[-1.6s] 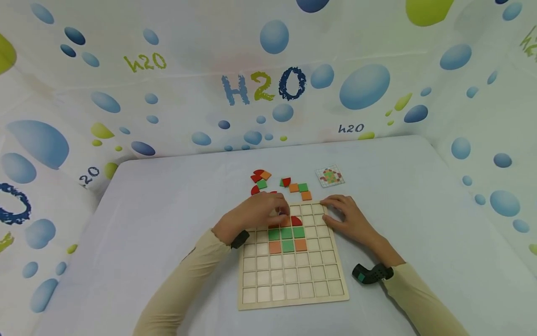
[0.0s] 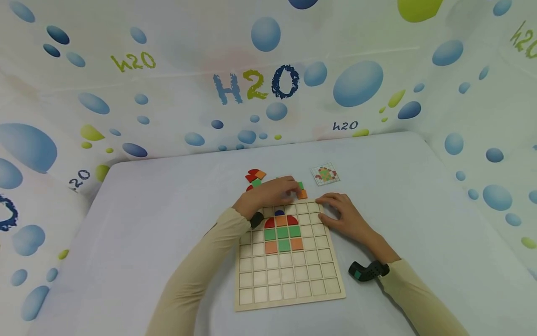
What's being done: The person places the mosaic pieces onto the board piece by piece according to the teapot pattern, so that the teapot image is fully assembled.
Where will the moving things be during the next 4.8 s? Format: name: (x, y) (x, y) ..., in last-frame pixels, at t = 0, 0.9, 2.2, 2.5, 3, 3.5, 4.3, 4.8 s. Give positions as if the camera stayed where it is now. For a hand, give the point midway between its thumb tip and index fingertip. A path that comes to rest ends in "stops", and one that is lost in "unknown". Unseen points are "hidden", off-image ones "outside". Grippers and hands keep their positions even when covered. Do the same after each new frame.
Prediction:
orange square tile: (302, 194) (299, 196) (294, 198) (293, 201) (291, 207) (292, 213) (290, 230) (285, 249)
left hand: (290, 198) (292, 195) (290, 198) (288, 203) (286, 208) (287, 212) (286, 230) (279, 252)

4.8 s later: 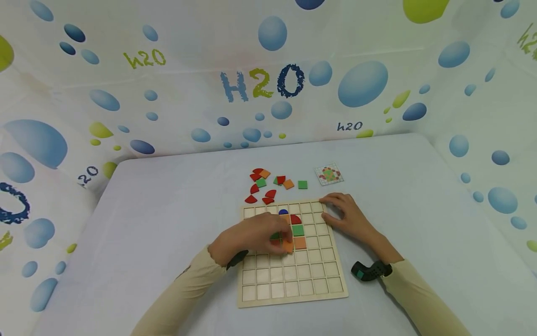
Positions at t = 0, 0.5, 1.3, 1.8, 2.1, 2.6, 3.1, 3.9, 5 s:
orange square tile: (288, 246) (286, 256) stops
green square tile: (261, 183) (261, 183) (261, 183) (261, 183) (261, 183) (261, 183) (260, 183) (260, 182) (266, 193)
left hand: (282, 248) (281, 258) (283, 259) (280, 246) (273, 234) (264, 211) (258, 193) (255, 188) (260, 195)

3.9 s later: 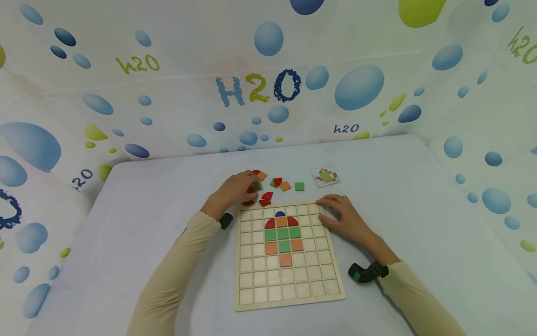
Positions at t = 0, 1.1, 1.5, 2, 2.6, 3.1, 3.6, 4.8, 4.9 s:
green square tile: (257, 186) (263, 197) (264, 201) (267, 213) (270, 232) (270, 247) (271, 260) stops
left hand: (252, 192) (257, 198) (257, 203) (261, 213) (263, 233) (264, 250) (264, 263) (273, 257) (273, 254)

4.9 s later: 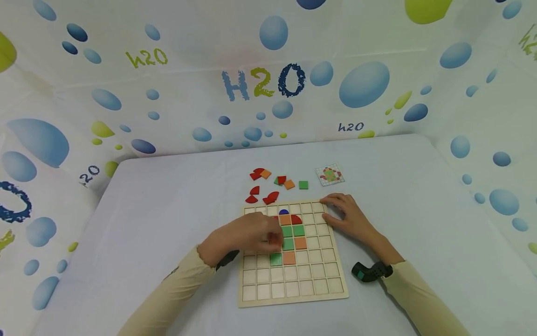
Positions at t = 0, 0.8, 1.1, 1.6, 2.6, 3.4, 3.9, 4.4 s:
green square tile: (278, 181) (278, 181) (278, 181) (278, 181) (279, 184) (278, 185) (277, 188) (281, 194)
left hand: (274, 247) (273, 206) (269, 196) (267, 187) (273, 184) (271, 186) (269, 188) (273, 194)

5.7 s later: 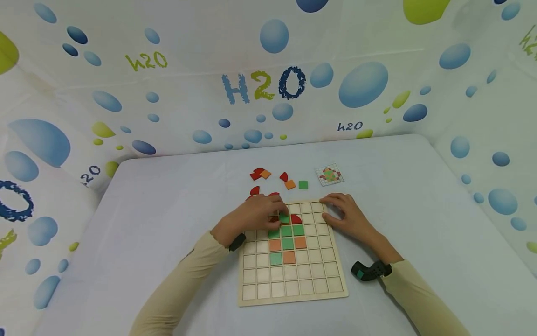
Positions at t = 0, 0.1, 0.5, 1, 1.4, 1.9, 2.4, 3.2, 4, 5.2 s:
green square tile: (284, 218) (284, 220) (288, 226) (294, 237) (297, 245) (303, 254) stops
left hand: (277, 218) (277, 220) (281, 225) (285, 236) (290, 245) (295, 254) (295, 255) (292, 231) (288, 200) (299, 185)

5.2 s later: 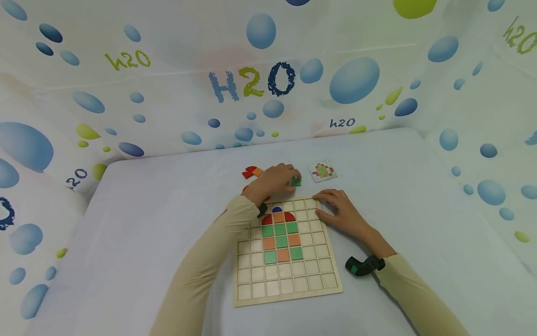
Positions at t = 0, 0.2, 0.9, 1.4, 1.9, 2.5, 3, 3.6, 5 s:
green square tile: (296, 182) (296, 182) (294, 185) (292, 191) (292, 199) (288, 214) (282, 226) (282, 246) (283, 271)
left hand: (292, 183) (292, 184) (288, 187) (287, 192) (286, 201) (282, 215) (277, 230) (276, 247) (276, 273)

